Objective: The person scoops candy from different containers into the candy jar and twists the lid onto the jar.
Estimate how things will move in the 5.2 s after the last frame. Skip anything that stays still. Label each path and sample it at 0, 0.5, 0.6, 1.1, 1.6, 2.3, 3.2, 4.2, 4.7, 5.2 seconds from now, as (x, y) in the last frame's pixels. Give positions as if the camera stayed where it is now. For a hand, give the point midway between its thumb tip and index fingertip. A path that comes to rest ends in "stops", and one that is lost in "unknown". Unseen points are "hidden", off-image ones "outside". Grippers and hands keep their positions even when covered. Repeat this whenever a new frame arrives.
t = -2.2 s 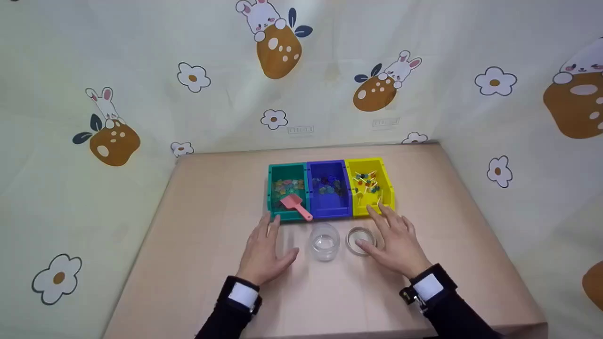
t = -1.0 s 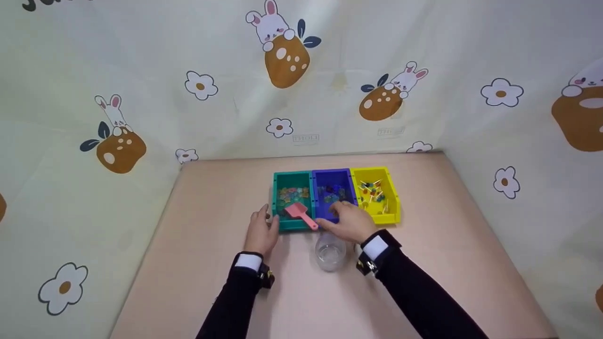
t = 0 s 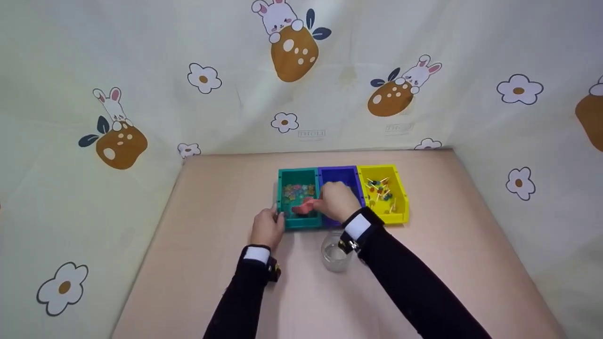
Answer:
pink plastic scoop: (307, 205) (306, 212) (305, 212) (297, 199) (292, 192) (292, 190) (302, 186) (315, 185) (324, 188) (333, 199)
scoopful of pastel candies: (298, 192) (298, 192) (298, 192) (294, 190) (291, 186) (291, 183) (297, 179) (307, 178) (319, 185) (328, 198)
left hand: (278, 215) (279, 221) (278, 220) (279, 221) (278, 221) (278, 222) (279, 217) (273, 214) (295, 228) (317, 248)
right hand: (316, 208) (303, 207) (303, 207) (302, 203) (295, 201) (295, 201) (307, 205) (321, 204) (336, 208) (347, 220)

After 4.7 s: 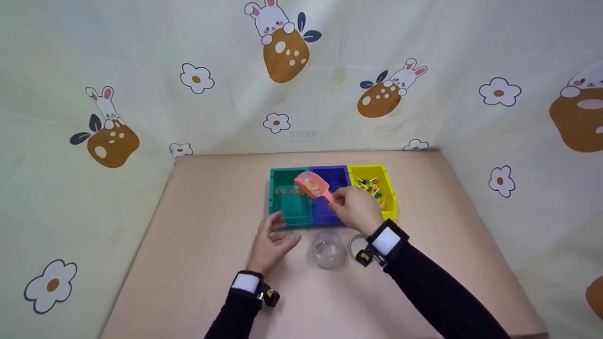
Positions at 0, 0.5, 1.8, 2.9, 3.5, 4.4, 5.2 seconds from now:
pink plastic scoop: (315, 186) (323, 197) (355, 228) (352, 231) (354, 233) (353, 217) (343, 206)
scoopful of pastel candies: (310, 184) (318, 196) (349, 228) (327, 250) stops
left hand: (287, 225) (308, 245) (323, 249) (323, 249) (322, 250) (285, 214) (268, 206)
right hand: (326, 205) (337, 216) (372, 237) (362, 231) (363, 233) (365, 219) (350, 205)

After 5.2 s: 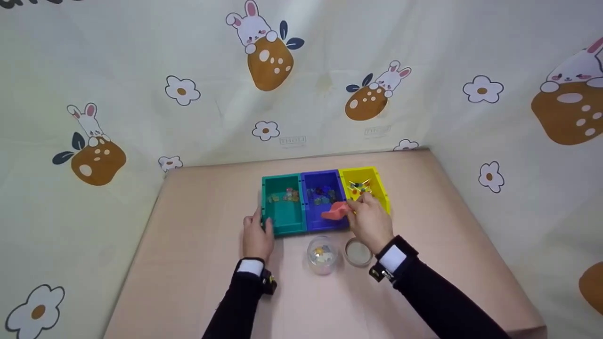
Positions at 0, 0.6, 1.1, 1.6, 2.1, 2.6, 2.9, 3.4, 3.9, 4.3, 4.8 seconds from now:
pink plastic scoop: (336, 211) (330, 212) (328, 204) (325, 201) (319, 201) (318, 200) (317, 199) (317, 198) (320, 191) (327, 190) (330, 189)
scoopful of colorful translucent candies: (321, 198) (321, 198) (321, 198) (318, 200) (317, 197) (316, 194) (315, 193) (315, 192) (316, 183) (321, 182) (326, 183)
right hand: (343, 209) (334, 214) (334, 210) (335, 205) (326, 210) (324, 206) (324, 205) (322, 205) (329, 204) (333, 207) (338, 210)

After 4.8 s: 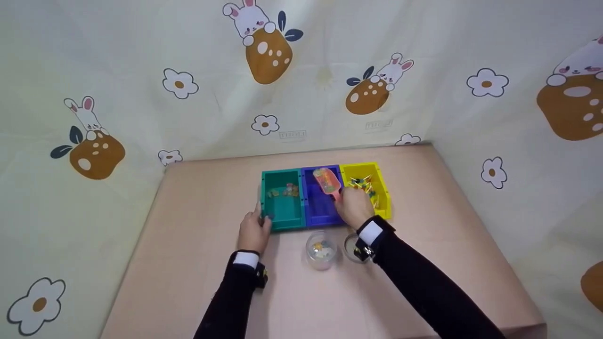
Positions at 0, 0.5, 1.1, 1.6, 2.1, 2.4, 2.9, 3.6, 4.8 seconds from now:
pink plastic scoop: (329, 184) (332, 187) (339, 187) (340, 188) (346, 194) (347, 205) (347, 223) (342, 233) (346, 235)
scoopful of colorful translucent candies: (325, 178) (328, 182) (332, 184) (334, 186) (339, 193) (341, 205) (341, 225) (330, 242) (321, 252)
left hand: (261, 213) (259, 212) (265, 212) (297, 235) (314, 248) stops
right hand: (337, 206) (341, 207) (349, 204) (354, 201) (363, 206) (365, 215) (365, 230) (352, 231) (357, 236)

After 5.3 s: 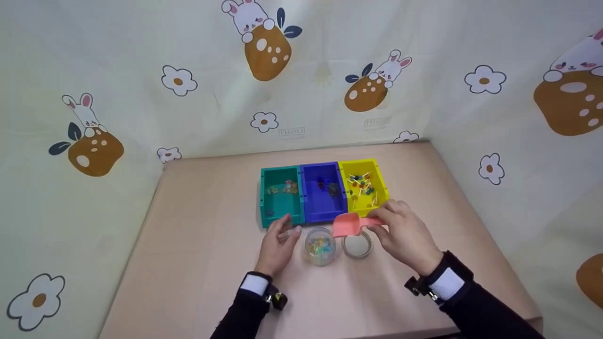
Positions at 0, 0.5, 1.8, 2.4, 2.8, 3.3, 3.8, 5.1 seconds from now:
pink plastic scoop: (351, 224) (360, 205) (372, 194) (372, 195) (365, 198) (357, 191) (356, 185) (359, 178)
left hand: (291, 223) (260, 207) (259, 204) (259, 207) stops
right hand: (364, 227) (374, 210) (376, 186) (371, 187) (370, 200) (358, 201) (361, 195) (367, 198)

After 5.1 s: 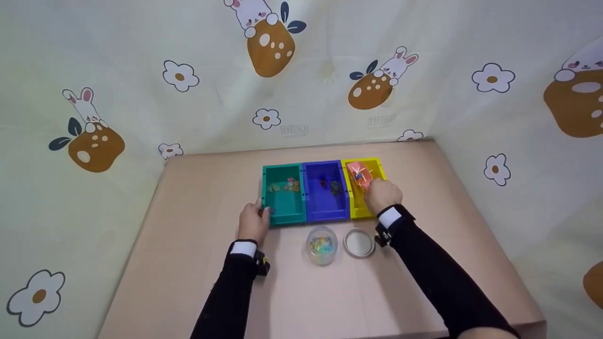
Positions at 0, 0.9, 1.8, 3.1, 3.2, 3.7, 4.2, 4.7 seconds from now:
pink plastic scoop: (362, 177) (368, 175) (367, 181) (346, 215) (345, 217) (346, 228) stops
scoopful of small lollipops: (358, 174) (365, 173) (362, 179) (341, 216) (341, 219) (341, 230) (321, 244) (321, 244)
left hand: (262, 207) (255, 204) (279, 221) (319, 245) stops
right hand: (369, 197) (374, 193) (381, 194) (362, 222) (361, 224) (358, 228) stops

